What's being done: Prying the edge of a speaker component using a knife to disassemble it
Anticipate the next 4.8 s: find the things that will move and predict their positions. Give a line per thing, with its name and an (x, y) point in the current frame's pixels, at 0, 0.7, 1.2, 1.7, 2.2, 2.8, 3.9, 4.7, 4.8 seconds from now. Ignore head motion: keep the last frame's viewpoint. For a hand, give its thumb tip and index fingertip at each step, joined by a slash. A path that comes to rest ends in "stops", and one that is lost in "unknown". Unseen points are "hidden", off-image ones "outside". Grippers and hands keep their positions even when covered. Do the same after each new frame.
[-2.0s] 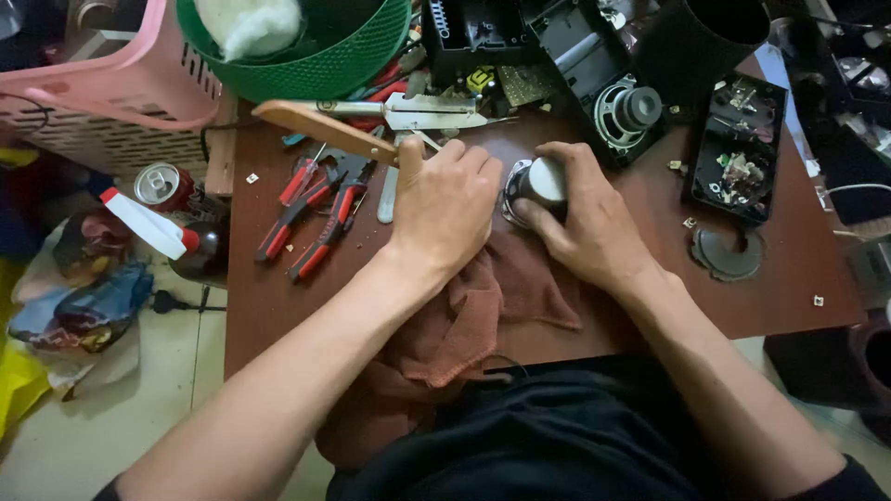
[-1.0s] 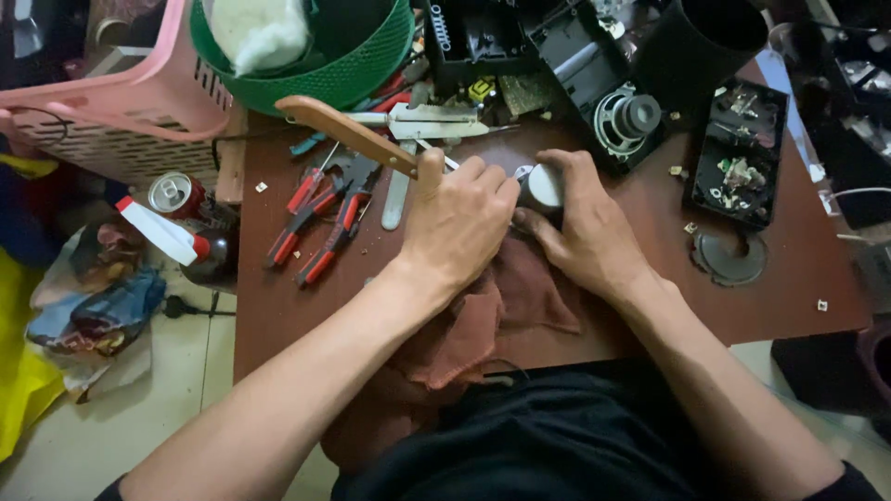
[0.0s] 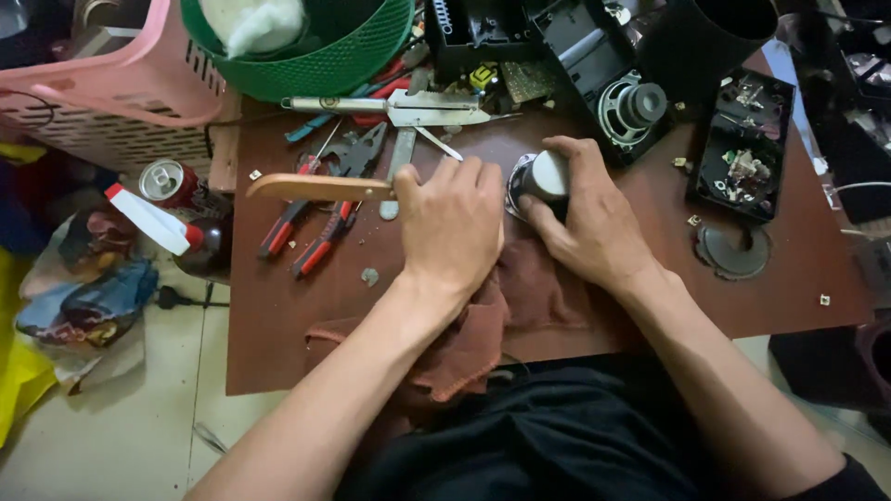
wooden-handled knife: (377, 189) (390, 155) (387, 166) (385, 175) (384, 185) (383, 175) (400, 117) (384, 143) (385, 155)
left hand: (486, 193)/(488, 193) (491, 178)/(501, 183) (490, 190)/(500, 189) (489, 186)/(499, 186) (488, 186)/(497, 185) (488, 184)/(497, 182) (496, 160)/(507, 158) (497, 173)/(492, 162) (499, 178)/(495, 162)
right hand: (524, 202)/(545, 140) (522, 204)/(549, 136) (521, 202)/(550, 137) (521, 200)/(553, 133) (520, 201)/(554, 136) (521, 202)/(555, 136) (524, 204)/(552, 137) (533, 207)/(553, 143) (540, 205)/(562, 147)

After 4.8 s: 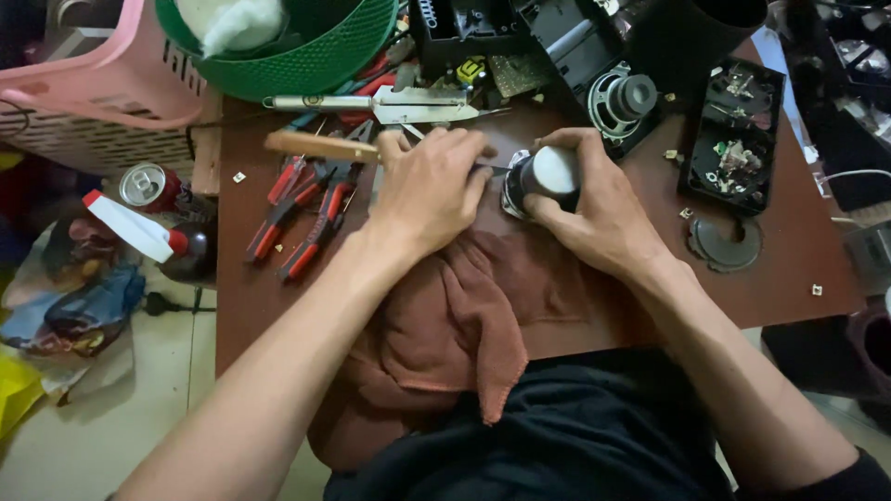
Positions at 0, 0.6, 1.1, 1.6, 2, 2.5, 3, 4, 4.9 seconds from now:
wooden-handled knife: (372, 154) (371, 174) (373, 178) (377, 170) (374, 178) (379, 167) (388, 151) (381, 165) (377, 172)
left hand: (489, 175)/(484, 158) (491, 189)/(484, 183) (489, 197)/(483, 194) (488, 195)/(492, 193) (485, 191)/(488, 185) (482, 193)/(491, 196) (493, 182)/(501, 188) (486, 188)/(496, 191) (485, 193)/(497, 190)

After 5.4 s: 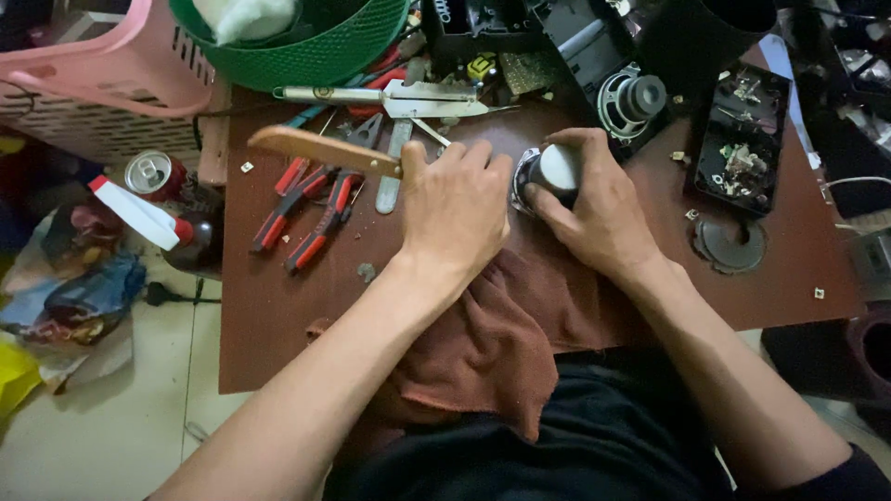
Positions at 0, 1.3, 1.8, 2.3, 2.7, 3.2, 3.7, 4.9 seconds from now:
wooden-handled knife: (383, 166) (388, 143) (398, 140) (388, 159) (394, 155) (381, 162) (397, 151) (395, 154)
left hand: (491, 187)/(498, 184) (490, 181)/(498, 180) (497, 186)/(511, 188) (497, 196)/(501, 198) (499, 199)/(510, 199) (487, 191)/(496, 188) (499, 194)/(512, 196) (500, 194)/(509, 201)

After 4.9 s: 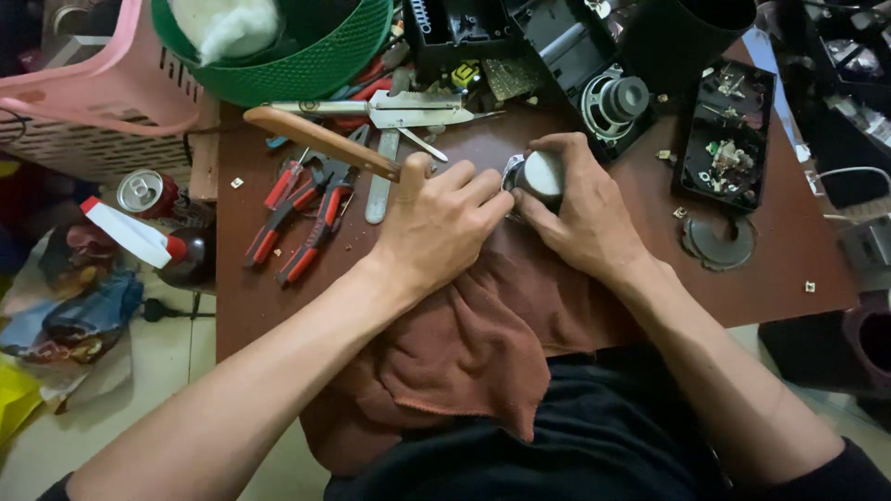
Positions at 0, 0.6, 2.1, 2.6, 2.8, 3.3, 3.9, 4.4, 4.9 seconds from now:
wooden-handled knife: (380, 166) (372, 175) (363, 206) (366, 215) (366, 210) (373, 210) (364, 213) (363, 212) (365, 193)
left hand: (485, 201)/(495, 208) (482, 196)/(482, 203) (467, 193)/(468, 189) (469, 194)/(467, 189) (465, 190)/(467, 187) (475, 189)/(472, 194) (467, 190)/(465, 193) (466, 192)/(464, 193) (476, 185)/(471, 191)

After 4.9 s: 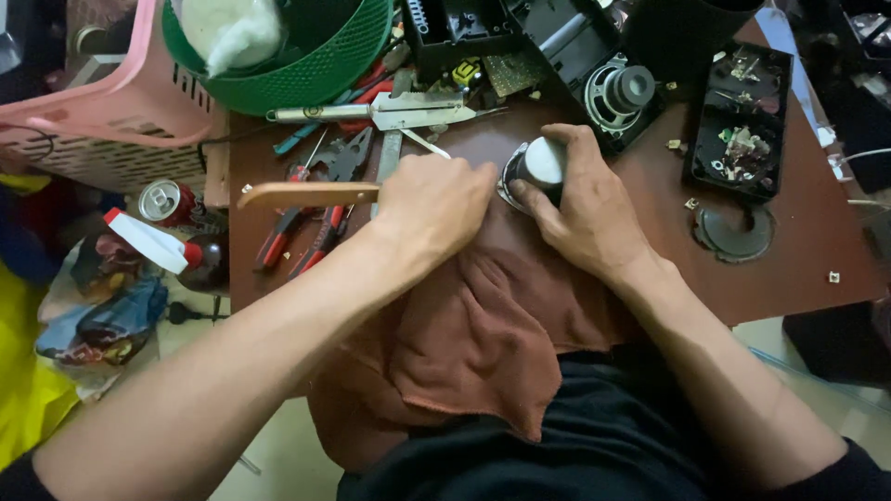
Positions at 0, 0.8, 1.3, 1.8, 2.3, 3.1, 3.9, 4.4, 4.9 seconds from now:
wooden-handled knife: (368, 193) (369, 175) (369, 197) (365, 200) (369, 181) (369, 204) (373, 195) (373, 193) (370, 182)

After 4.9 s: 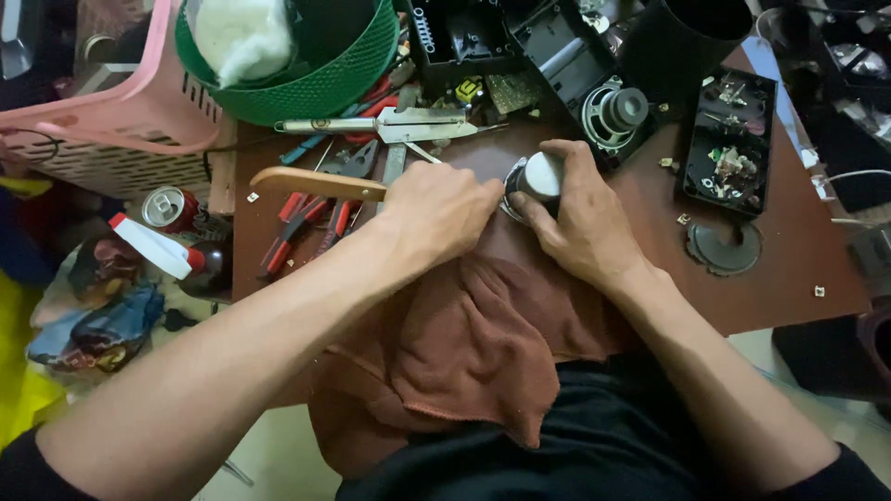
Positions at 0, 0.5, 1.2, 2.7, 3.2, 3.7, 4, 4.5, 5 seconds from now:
wooden-handled knife: (374, 192) (381, 184) (380, 186) (361, 253) (376, 210) (426, 292) (402, 233) (392, 218) (390, 218)
small speaker driver with silver-topped magnet: (536, 184) (537, 182) (536, 183) (537, 198) (535, 197) stops
left hand: (477, 198)/(476, 202) (482, 199)/(480, 204) (480, 203)/(481, 207) (449, 217)/(456, 196) (478, 233)/(489, 203) (487, 212)/(486, 199) (480, 194)/(477, 195) (472, 211)/(468, 205) (468, 201)/(465, 199)
right hand: (520, 201)/(544, 147) (519, 202)/(545, 149) (520, 202)/(543, 148) (524, 215)/(537, 162) (525, 218)/(531, 166) (517, 212)/(530, 162) (514, 209)/(535, 163) stops

